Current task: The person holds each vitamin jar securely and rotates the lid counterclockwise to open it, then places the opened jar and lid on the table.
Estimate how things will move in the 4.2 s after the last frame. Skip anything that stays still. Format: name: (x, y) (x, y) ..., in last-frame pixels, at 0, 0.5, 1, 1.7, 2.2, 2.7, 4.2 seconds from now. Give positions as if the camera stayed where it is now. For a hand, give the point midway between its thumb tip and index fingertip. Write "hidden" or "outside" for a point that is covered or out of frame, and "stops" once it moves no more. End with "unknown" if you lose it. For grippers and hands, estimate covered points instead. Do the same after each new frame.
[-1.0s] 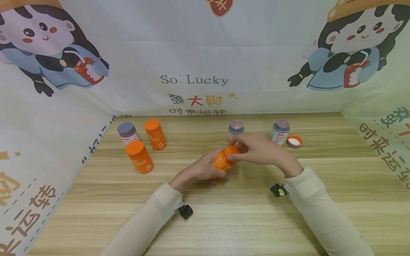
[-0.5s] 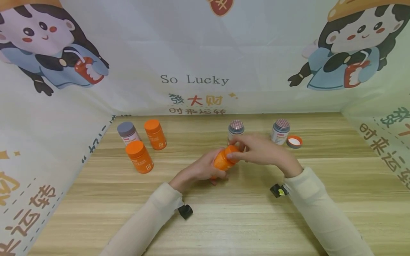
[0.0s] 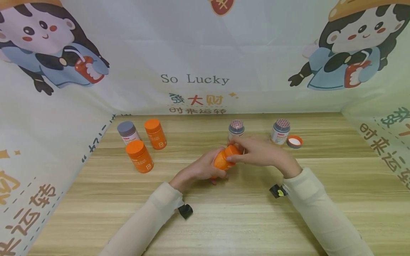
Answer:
orange vitamin jar with foil seal: (223, 161) (223, 161) (222, 161) (223, 160) (223, 160) (223, 161) (216, 146)
orange jar lid: (233, 152) (232, 153) (232, 152) (232, 152) (232, 152) (232, 152) (241, 141)
left hand: (224, 165) (223, 164) (224, 164) (224, 164) (224, 164) (223, 164) (218, 149)
right hand: (222, 153) (222, 153) (222, 153) (222, 152) (222, 151) (222, 152) (231, 142)

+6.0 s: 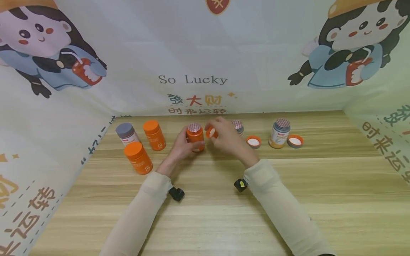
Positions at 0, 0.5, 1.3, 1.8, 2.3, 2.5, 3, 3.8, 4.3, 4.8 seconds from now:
orange jar lid: (211, 132) (210, 142) (211, 144) stops
orange vitamin jar: (140, 161) (140, 161) (140, 161) (140, 161) (140, 161) (140, 161) (140, 161) (153, 159) (159, 159) (173, 157)
orange jar lid: (133, 149) (133, 149) (133, 149) (133, 149) (133, 149) (133, 149) (139, 148) (148, 145) (155, 147) (173, 144)
left hand: (195, 134) (195, 133) (196, 133) (191, 127) (180, 120) (167, 123) (137, 133) (157, 142) (166, 154) (180, 152)
right hand: (204, 134) (204, 141) (207, 141) (205, 128) (201, 134) (207, 144) (222, 146) (229, 140) (228, 141) (226, 141)

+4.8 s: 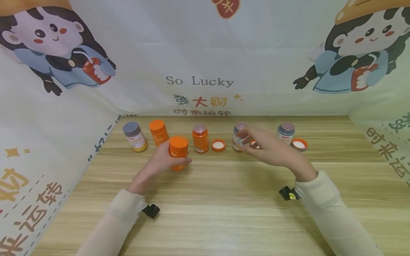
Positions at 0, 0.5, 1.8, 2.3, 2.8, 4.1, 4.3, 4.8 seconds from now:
orange vitamin jar: (179, 156) (216, 159) (225, 165) stops
orange jar lid: (179, 144) (221, 148) (234, 156) stops
left hand: (185, 152) (220, 157) (228, 164) stops
right hand: (231, 142) (225, 143) (226, 157) stops

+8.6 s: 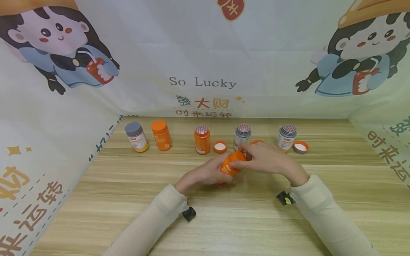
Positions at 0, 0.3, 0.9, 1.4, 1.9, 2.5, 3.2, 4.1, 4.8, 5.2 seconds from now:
orange vitamin jar: (230, 166) (230, 166) (230, 166) (230, 166) (231, 165) (230, 166) (230, 166) (231, 165) (235, 166) (249, 162)
orange jar lid: (239, 158) (240, 158) (239, 158) (239, 158) (240, 158) (239, 157) (239, 157) (246, 158) (280, 138) (301, 134)
left hand: (231, 168) (230, 169) (231, 168) (231, 168) (231, 168) (231, 168) (231, 168) (231, 168) (232, 168) (247, 164)
right hand: (229, 159) (231, 161) (229, 160) (231, 161) (229, 160) (228, 158) (227, 158) (235, 158) (264, 139) (283, 133)

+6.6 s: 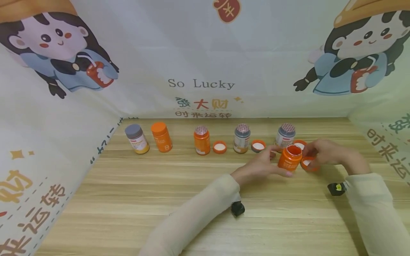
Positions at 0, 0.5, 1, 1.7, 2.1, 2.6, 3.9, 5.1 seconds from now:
orange vitamin jar with lid: (161, 137) (161, 137) (161, 137) (161, 137) (164, 137) (166, 137) (196, 152) (231, 169)
left hand: (275, 158) (251, 157) (216, 143) (162, 123) (161, 127) (166, 134) (199, 152) (232, 163)
right hand: (294, 161) (293, 162) (303, 143) (264, 148) (247, 148) (235, 155) (233, 157) (224, 152)

